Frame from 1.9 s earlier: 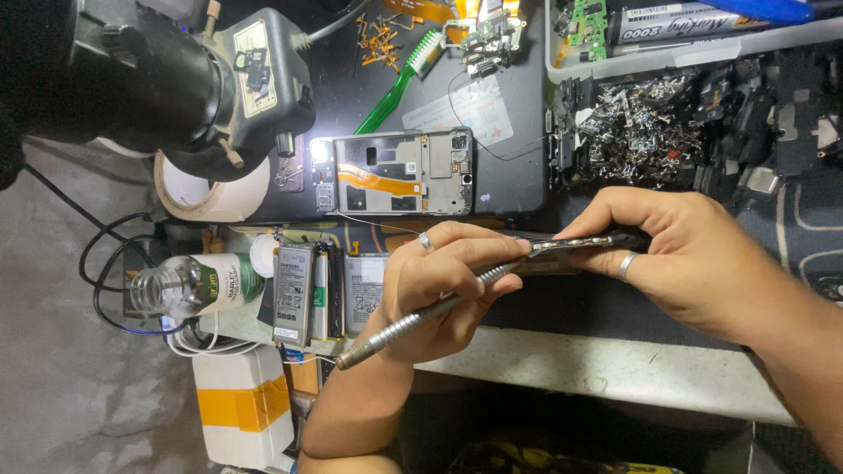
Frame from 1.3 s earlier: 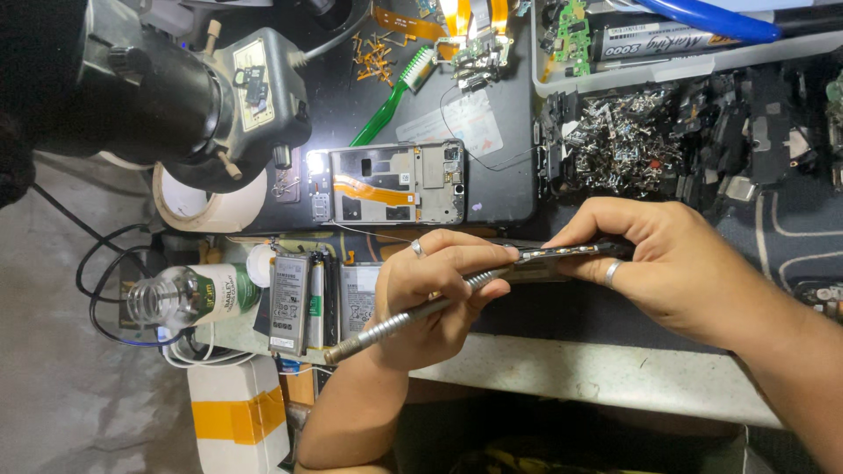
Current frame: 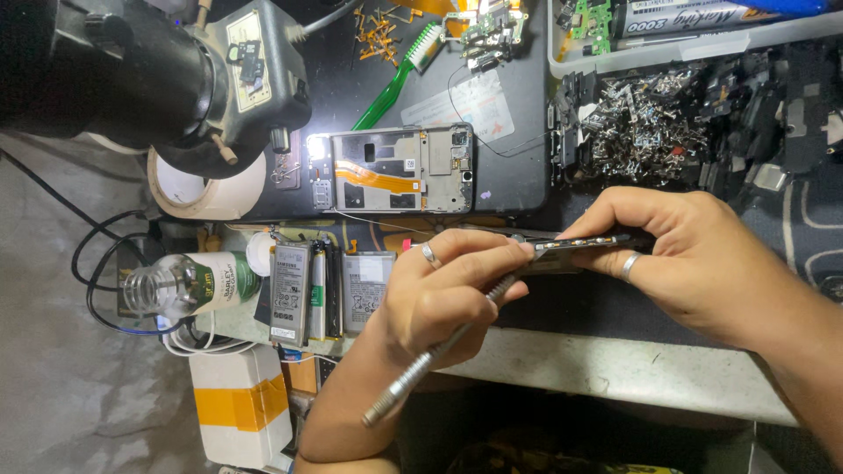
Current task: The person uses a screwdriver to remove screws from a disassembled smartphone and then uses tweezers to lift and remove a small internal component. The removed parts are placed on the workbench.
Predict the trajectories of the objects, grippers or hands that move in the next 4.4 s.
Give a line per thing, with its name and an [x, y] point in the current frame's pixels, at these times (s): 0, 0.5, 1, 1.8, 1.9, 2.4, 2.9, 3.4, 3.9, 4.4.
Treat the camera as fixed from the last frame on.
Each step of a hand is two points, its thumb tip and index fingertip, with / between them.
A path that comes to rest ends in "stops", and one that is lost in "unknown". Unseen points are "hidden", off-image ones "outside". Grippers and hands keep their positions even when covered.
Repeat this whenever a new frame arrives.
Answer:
metal-handled craft knife: [441, 345] [431, 339] [465, 371] [447, 352] [449, 355] [457, 369] [454, 372] [460, 372] [458, 373] [472, 331]
left hand: [532, 280]/[478, 303] [526, 286]/[472, 306] [532, 285]/[481, 314] [530, 287]/[475, 304] [529, 286]/[480, 305] [528, 303]/[488, 313] [537, 294]/[489, 312] [540, 305]/[497, 315] [525, 314]/[499, 313] [540, 289]/[488, 304]
right hand: [595, 262]/[574, 252] [597, 263]/[574, 253] [595, 259]/[577, 249] [594, 263]/[574, 253] [593, 262]/[572, 254] [598, 263]/[575, 253] [590, 258]/[577, 253] [594, 261]/[568, 251] [597, 261]/[571, 251] [599, 263]/[555, 240]

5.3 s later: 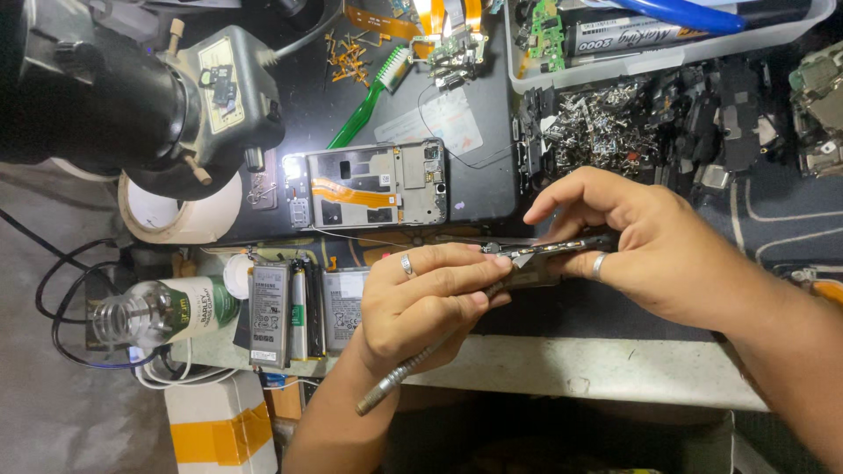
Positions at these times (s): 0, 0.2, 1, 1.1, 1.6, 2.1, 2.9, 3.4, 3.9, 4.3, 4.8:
metal-handled craft knife: [432, 346] [433, 338] [434, 339] [435, 339] [438, 337] [438, 334] [450, 345] [471, 328] [484, 338] [472, 337] [473, 334]
black and silver phone midframe: [529, 267] [529, 266] [529, 266] [531, 266] [532, 267] [530, 268] [531, 271] [526, 278] [539, 287] stops
small button flex cable strip: [549, 248] [549, 248] [549, 248] [549, 248] [549, 248] [549, 248] [549, 248] [548, 256] [560, 267] stops
left hand: [503, 288]/[469, 299] [500, 285]/[466, 296] [505, 289]/[466, 297] [503, 289]/[468, 297] [499, 282]/[472, 299] [497, 278]/[471, 299] [512, 288]/[479, 302] [504, 296]/[498, 293] [510, 309]/[508, 303] [506, 305]/[500, 302] [508, 306]/[500, 300]
right hand: [562, 272]/[533, 224] [567, 273]/[536, 225] [565, 273]/[539, 233] [567, 274]/[542, 236] [563, 272]/[535, 229] [569, 274]/[536, 228] [564, 275]/[531, 228] [578, 276]/[542, 234] [597, 274]/[539, 241] [598, 274]/[530, 243] [586, 275]/[537, 240]

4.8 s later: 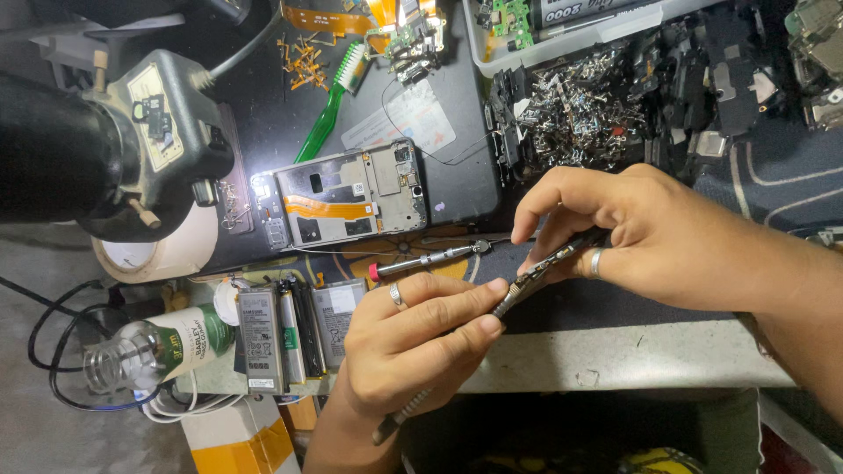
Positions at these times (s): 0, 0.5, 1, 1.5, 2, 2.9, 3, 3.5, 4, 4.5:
metal-handled craft knife: [461, 353] [473, 349] [466, 353] [470, 349] [471, 349] [471, 353] [452, 353] [407, 337] [443, 327] [440, 330]
black and silver phone midframe: [527, 287] [537, 294] [537, 297] [537, 295] [533, 298] [538, 298] [536, 299] [509, 287] [511, 282] [507, 288]
small button flex cable strip: [545, 265] [559, 270] [560, 269] [559, 268] [557, 270] [525, 240] [522, 238] [509, 225] [515, 212] [508, 230]
left hand: [497, 316]/[486, 313] [504, 324]/[494, 323] [505, 322]/[490, 324] [499, 317]/[490, 320] [503, 319]/[488, 325] [509, 327]/[496, 327] [489, 330]/[474, 327] [465, 294]/[442, 273] [451, 293]/[464, 263] [492, 292]/[464, 244]
right hand: [581, 264]/[524, 233] [610, 258]/[527, 241] [598, 263]/[531, 244] [584, 265]/[529, 247] [581, 266]/[527, 248] [587, 271]/[537, 244] [582, 272]/[536, 246] [536, 250]/[530, 216] [540, 242]/[545, 209] [553, 247]/[535, 217]

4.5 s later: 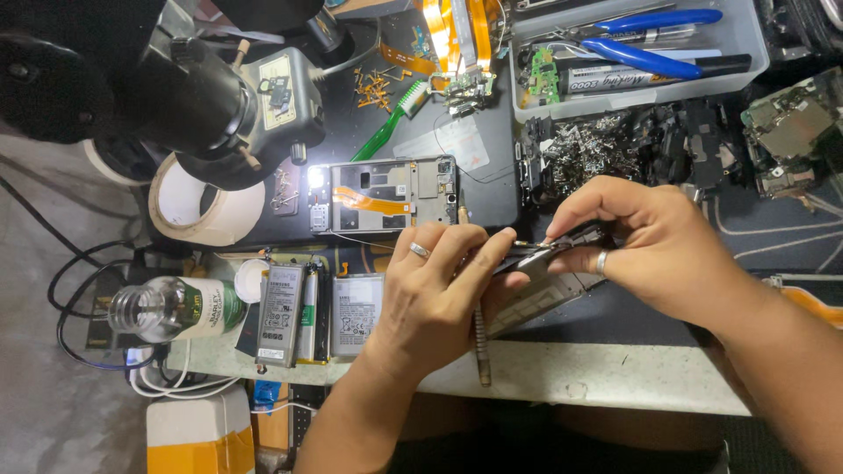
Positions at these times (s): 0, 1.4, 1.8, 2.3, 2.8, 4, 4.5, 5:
metal-handled craft knife: [476, 303] [495, 317] [498, 315] [492, 311] [489, 318] [484, 321] [479, 319] [487, 338]
black and silver phone midframe: [529, 284] [541, 295] [541, 295] [543, 302] [527, 295] [512, 292] [522, 285] [529, 332]
small button flex cable strip: [531, 245] [534, 254] [535, 253] [537, 258] [532, 251] [526, 245] [581, 212] [566, 211]
left hand: [522, 277]/[508, 231] [525, 268]/[528, 247] [521, 266]/[523, 245] [522, 271]/[514, 259] [513, 263]/[502, 256] [504, 253]/[491, 251] [503, 255]/[493, 248] [528, 288]/[524, 260]
right hand: [565, 264]/[555, 235] [557, 269]/[546, 246] [568, 257]/[550, 240] [572, 256]/[563, 239] [577, 256]/[563, 241] [564, 250]/[553, 233] [591, 209]/[600, 202] [600, 196]/[576, 206]

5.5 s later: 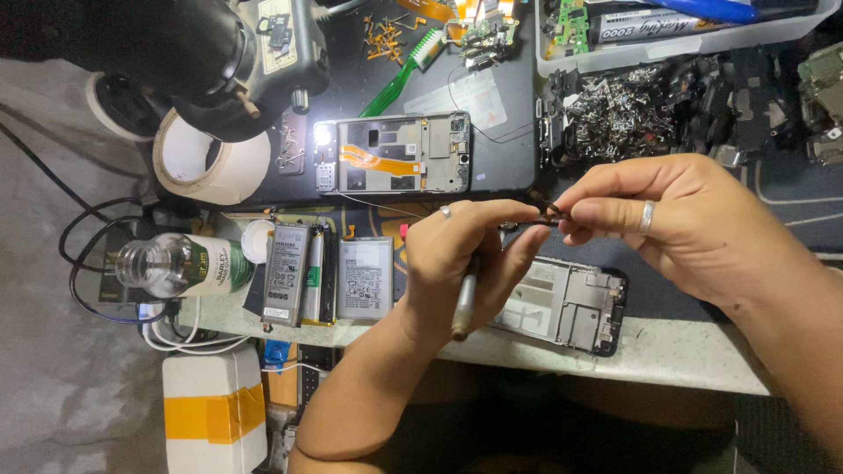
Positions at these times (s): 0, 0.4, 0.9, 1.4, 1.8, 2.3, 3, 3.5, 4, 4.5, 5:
metal-handled craft knife: [469, 283] [471, 277] [478, 279] [469, 289] [473, 308] [488, 314] [511, 297] [512, 308] [516, 327] stops
small button flex cable strip: [548, 213] [546, 230] [548, 220] [538, 214] [530, 203] [547, 220] [556, 223] [561, 232] [562, 240] [570, 242] [562, 245]
left hand: [543, 226]/[531, 206] [547, 237]/[532, 229] [551, 237]/[536, 227] [531, 220]/[518, 208] [509, 224]/[504, 205] [511, 228]/[530, 219] [531, 236]/[543, 203] [525, 233]/[544, 223] [526, 239]/[554, 235] stops
right hand: [585, 208]/[563, 203] [568, 239]/[559, 227] [574, 232]/[564, 219] [567, 219]/[556, 197] [574, 217]/[558, 153] [578, 211]/[557, 165] [575, 216]/[566, 142] [583, 209]/[565, 149] [579, 228]/[559, 154] [587, 206]/[554, 167] [577, 216]/[549, 180]

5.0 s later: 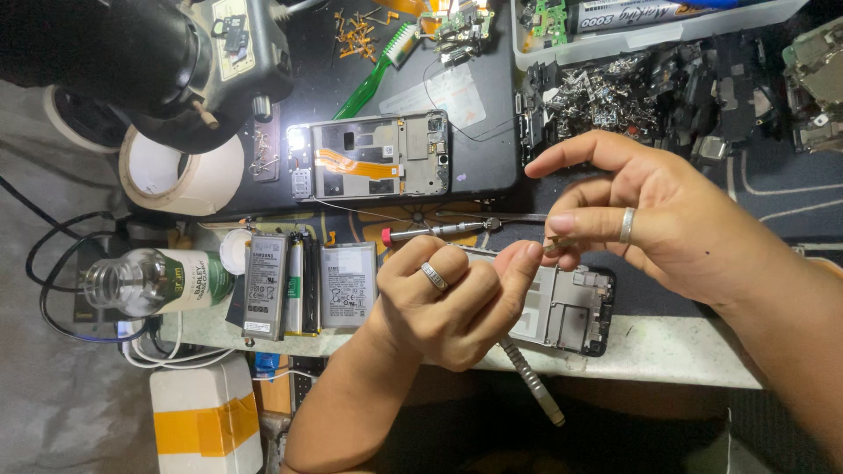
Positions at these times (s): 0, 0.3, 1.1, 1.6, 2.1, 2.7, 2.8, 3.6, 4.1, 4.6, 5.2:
metal-handled craft knife: [503, 340] [504, 340] [502, 337] [469, 312] [420, 235] [390, 31] [386, 31] [413, 40] [388, 336] [357, 326] [465, 251]
small button flex cable strip: [549, 246] [551, 249] [547, 245] [513, 224] hidden hidden hidden hidden hidden hidden hidden
left hand: [506, 238]/[537, 241] [506, 240]/[537, 243] [508, 238]/[535, 241] [509, 225]/[499, 199] [407, 153]/[401, 144] [356, 59]/[359, 69] [354, 54]/[357, 69] [383, 64]/[380, 71] [429, 303]/[410, 290] [384, 305]/[375, 289] [447, 269]/[444, 256]
right hand: [564, 215]/[534, 176] [566, 219]/[536, 176] [561, 231]/[534, 172] [568, 212]/[566, 149] [567, 178]/[560, 149] [543, 269]/[560, 266] [557, 263]/[561, 263] [544, 282]/[554, 267] [544, 280]/[549, 264] [568, 279]/[557, 264] [579, 288]/[555, 270]

